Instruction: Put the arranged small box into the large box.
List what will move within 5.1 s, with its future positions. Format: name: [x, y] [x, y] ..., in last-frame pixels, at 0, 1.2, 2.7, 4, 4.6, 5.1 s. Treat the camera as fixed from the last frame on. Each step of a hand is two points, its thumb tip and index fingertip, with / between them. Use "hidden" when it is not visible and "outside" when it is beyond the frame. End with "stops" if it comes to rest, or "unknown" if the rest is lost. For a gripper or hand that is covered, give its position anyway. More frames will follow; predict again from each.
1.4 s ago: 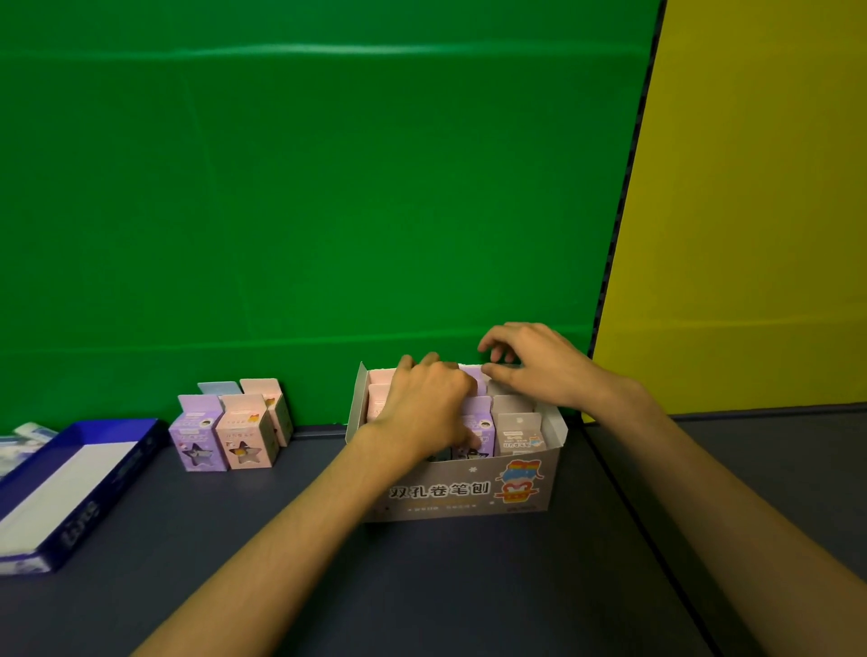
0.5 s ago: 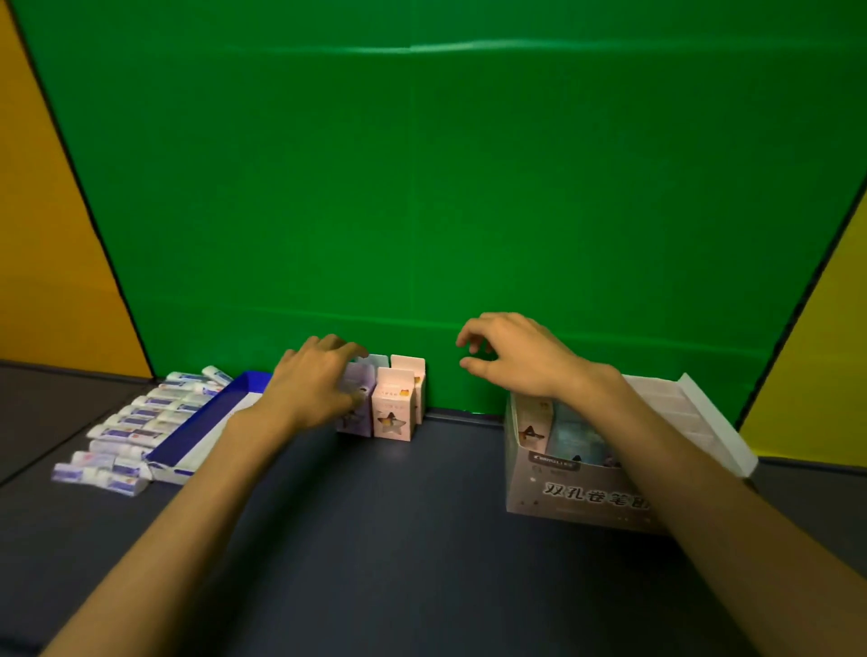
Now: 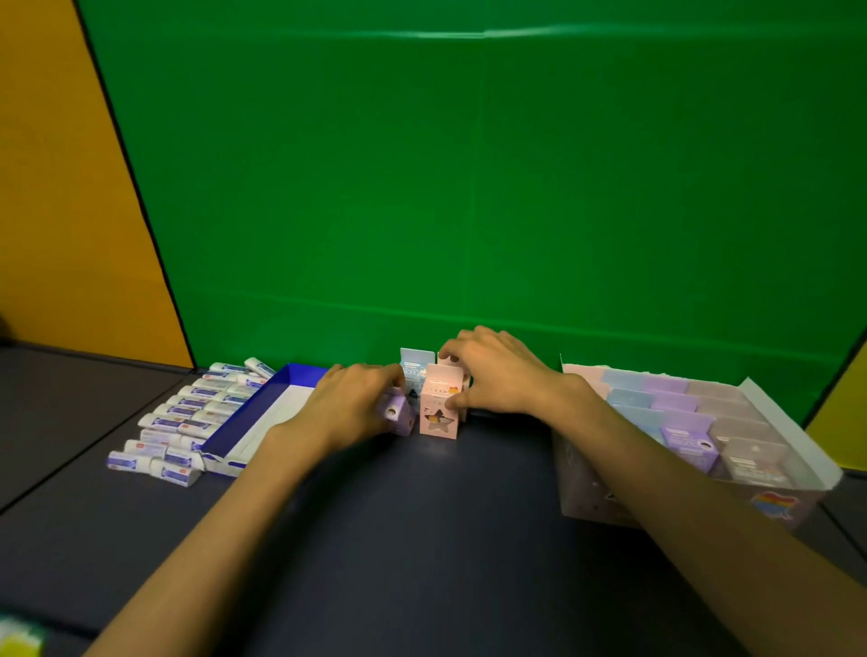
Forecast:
purple small sharpener box: [398, 412] [504, 327] [670, 401] [714, 453] [702, 459] [702, 459]
pink small sharpener box: [440, 404] [607, 338] [597, 424] stops
left hand: [397, 422]/[399, 390] [517, 315]/[503, 273] [685, 408]/[670, 365] [722, 474]/[713, 438] [721, 447]/[688, 398] [466, 370]/[463, 328]
right hand: [444, 403]/[442, 350] [617, 343]/[604, 296] [682, 368]/[679, 358] [739, 387]/[730, 377] [710, 379]/[703, 365] [575, 360]/[569, 343]

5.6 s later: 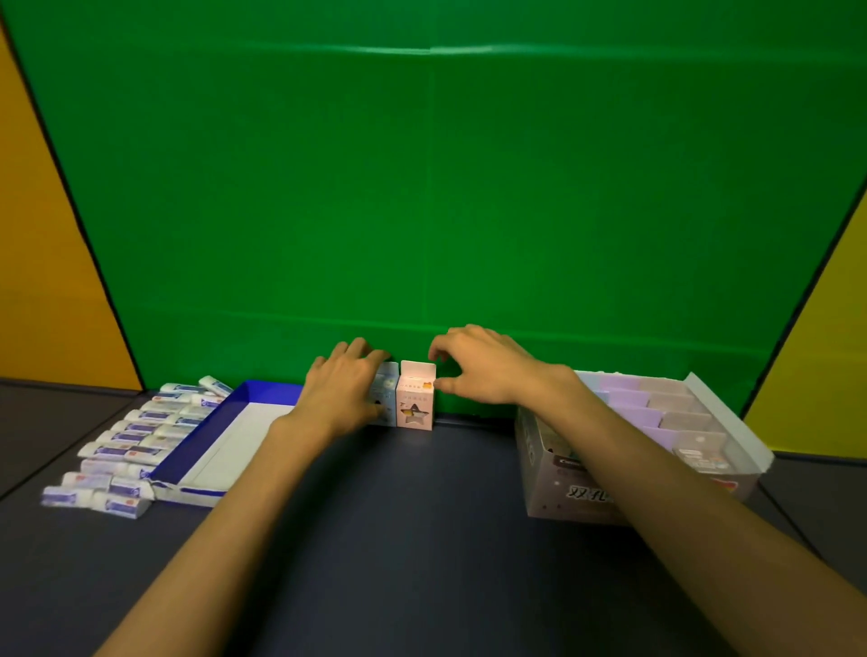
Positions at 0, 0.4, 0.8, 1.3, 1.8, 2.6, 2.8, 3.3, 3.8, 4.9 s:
blue small sharpener box: [385, 396] [368, 405] [348, 384] [455, 328] [518, 340] [536, 361] [564, 364] [627, 421] [616, 427] [617, 445]
pink small sharpener box: [416, 398] [416, 397] [406, 394] [524, 351] [583, 411] [557, 436] [565, 438] [573, 443] stops
left hand: [388, 411]/[386, 351] [370, 407]/[366, 377] [366, 383]/[350, 354] [467, 318]/[445, 281] [527, 331]/[499, 280] [542, 352]/[524, 309] [568, 356]/[555, 322] [642, 422]/[628, 384] [623, 431]/[616, 390] [613, 377]/[592, 346]
right hand: [433, 381]/[433, 355] [421, 404]/[429, 367] [405, 403]/[412, 372] [528, 349]/[529, 323] [584, 410]/[580, 378] [555, 453]/[544, 424] [565, 435]/[559, 405] [646, 381]/[644, 372] [652, 382]/[649, 374] [633, 372]/[624, 358]

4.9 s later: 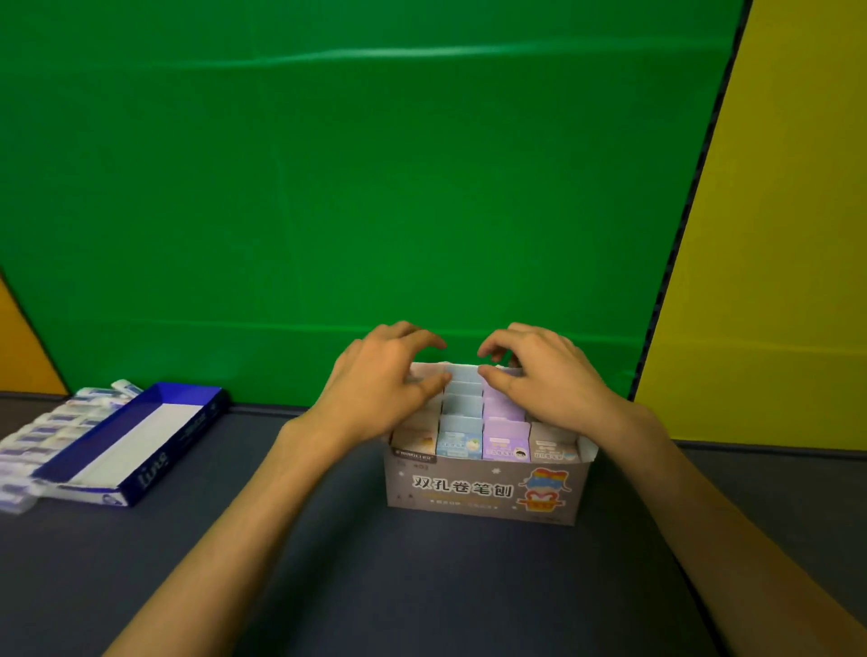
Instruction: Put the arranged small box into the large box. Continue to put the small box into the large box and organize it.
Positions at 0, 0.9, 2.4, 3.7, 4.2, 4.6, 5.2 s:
white and blue eraser: hidden hidden [62, 397] [74, 380] [67, 373] [67, 374] [76, 373]
white and blue eraser: [127, 389] [127, 389] [127, 389] [107, 401] [105, 379] [104, 393] [151, 382]
left hand: [450, 371]/[443, 340] outside [54, 396]/[72, 380] [63, 377]/[84, 371] [58, 372]/[79, 362] [58, 373]/[79, 362] [68, 377]/[84, 367]
right hand: [479, 365]/[478, 352] [59, 492]/[64, 449] [103, 405]/[114, 390] [110, 400]/[114, 397] [108, 380]/[107, 386] [96, 399]/[109, 389] [154, 389]/[149, 383]

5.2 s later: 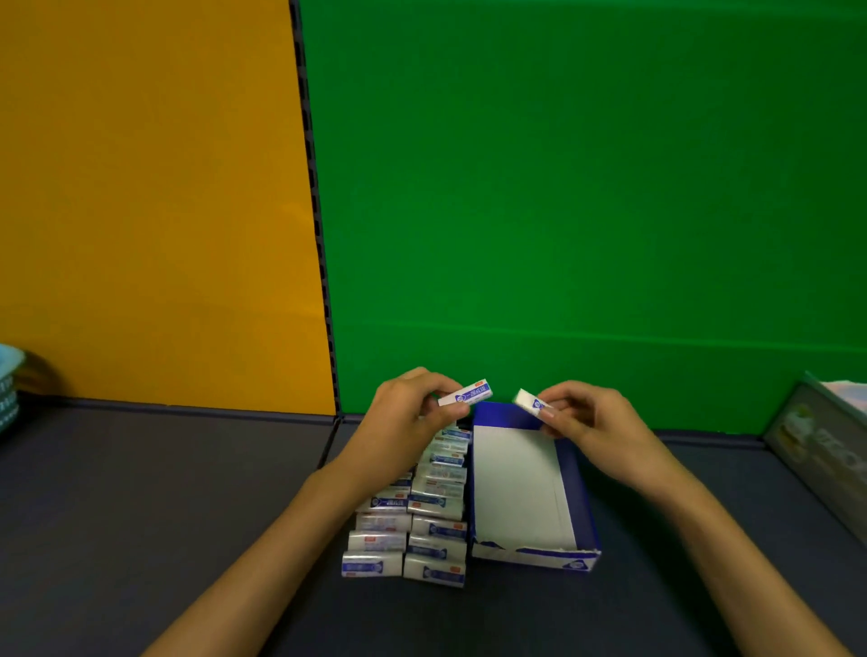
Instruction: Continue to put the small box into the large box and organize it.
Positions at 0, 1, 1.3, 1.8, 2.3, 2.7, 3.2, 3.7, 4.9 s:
white and blue eraser: [465, 396] [512, 429] [505, 427] [504, 425] [508, 425] hidden hidden hidden hidden
white and blue eraser: [534, 405] [545, 430] [536, 429] [530, 428] [531, 427] hidden hidden hidden hidden
white and blue eraser: hidden hidden hidden hidden hidden [405, 422] [405, 422] [396, 424] [384, 397]
white and blue eraser: hidden hidden hidden hidden hidden [449, 432] [449, 432] [445, 432] [439, 406]
left hand: [464, 401]/[466, 387] [481, 411]/[496, 411] [476, 407]/[487, 405] [469, 405]/[482, 409] [500, 405]/[498, 393] [416, 408]/[416, 389] [393, 420]/[391, 415] [388, 418]/[388, 409] [390, 391]/[393, 383]
right hand: [538, 413]/[533, 406] [555, 428]/[553, 423] [558, 418]/[540, 414] [552, 416]/[546, 423] [539, 413]/[539, 401] [469, 410]/[464, 408] [453, 417]/[447, 417] [454, 422]/[446, 417] [449, 407]/[444, 402]

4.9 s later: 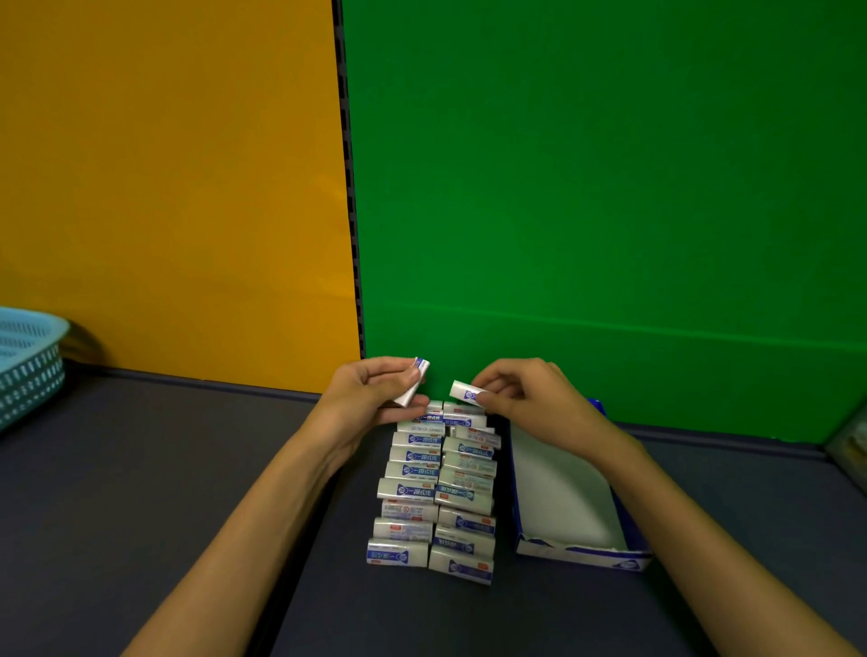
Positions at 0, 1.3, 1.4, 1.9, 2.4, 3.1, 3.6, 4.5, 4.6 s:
white and blue eraser: [412, 382] [533, 422] [533, 428] [534, 430] [535, 430] hidden hidden hidden hidden
white and blue eraser: [469, 394] [567, 433] [568, 435] [568, 435] [569, 435] hidden hidden hidden hidden
left hand: [419, 377]/[421, 368] [540, 418]/[543, 406] [537, 420]/[540, 408] [527, 415]/[535, 412] [520, 417]/[534, 416] [426, 415]/[435, 408] [417, 419]/[424, 418] [405, 414]/[416, 382] [407, 414]/[416, 393]
right hand: [479, 397]/[474, 391] [592, 427]/[576, 422] [598, 429]/[580, 424] [595, 425]/[592, 425] [599, 424]/[598, 427] [507, 403]/[496, 401] [491, 424]/[481, 416] [482, 427]/[471, 419] [480, 430]/[472, 423]

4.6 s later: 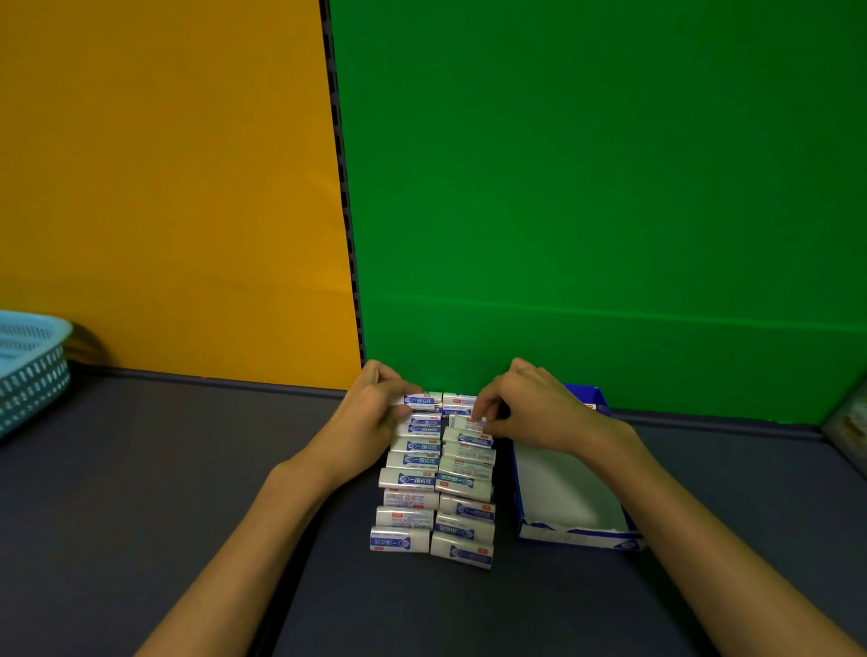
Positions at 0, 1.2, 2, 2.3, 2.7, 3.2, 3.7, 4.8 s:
white and blue eraser: [419, 402] [410, 392] [460, 394] [517, 391] [540, 411] [540, 429] [539, 430] hidden
white and blue eraser: [469, 424] [475, 429] [533, 387] [581, 410] [576, 425] [570, 432] [569, 433] hidden
left hand: [406, 405]/[415, 385] [410, 399]/[412, 385] [462, 400]/[475, 378] [521, 400]/[527, 378] [524, 417]/[541, 401] [527, 429]/[534, 423] [532, 421]/[536, 407] [417, 433]/[419, 417]
right hand: [478, 419]/[471, 413] [479, 436]/[471, 416] [532, 405]/[522, 388] [581, 428]/[584, 413] [582, 431]/[571, 415] [579, 434]/[573, 422] [584, 424]/[571, 422] [478, 439]/[472, 437]

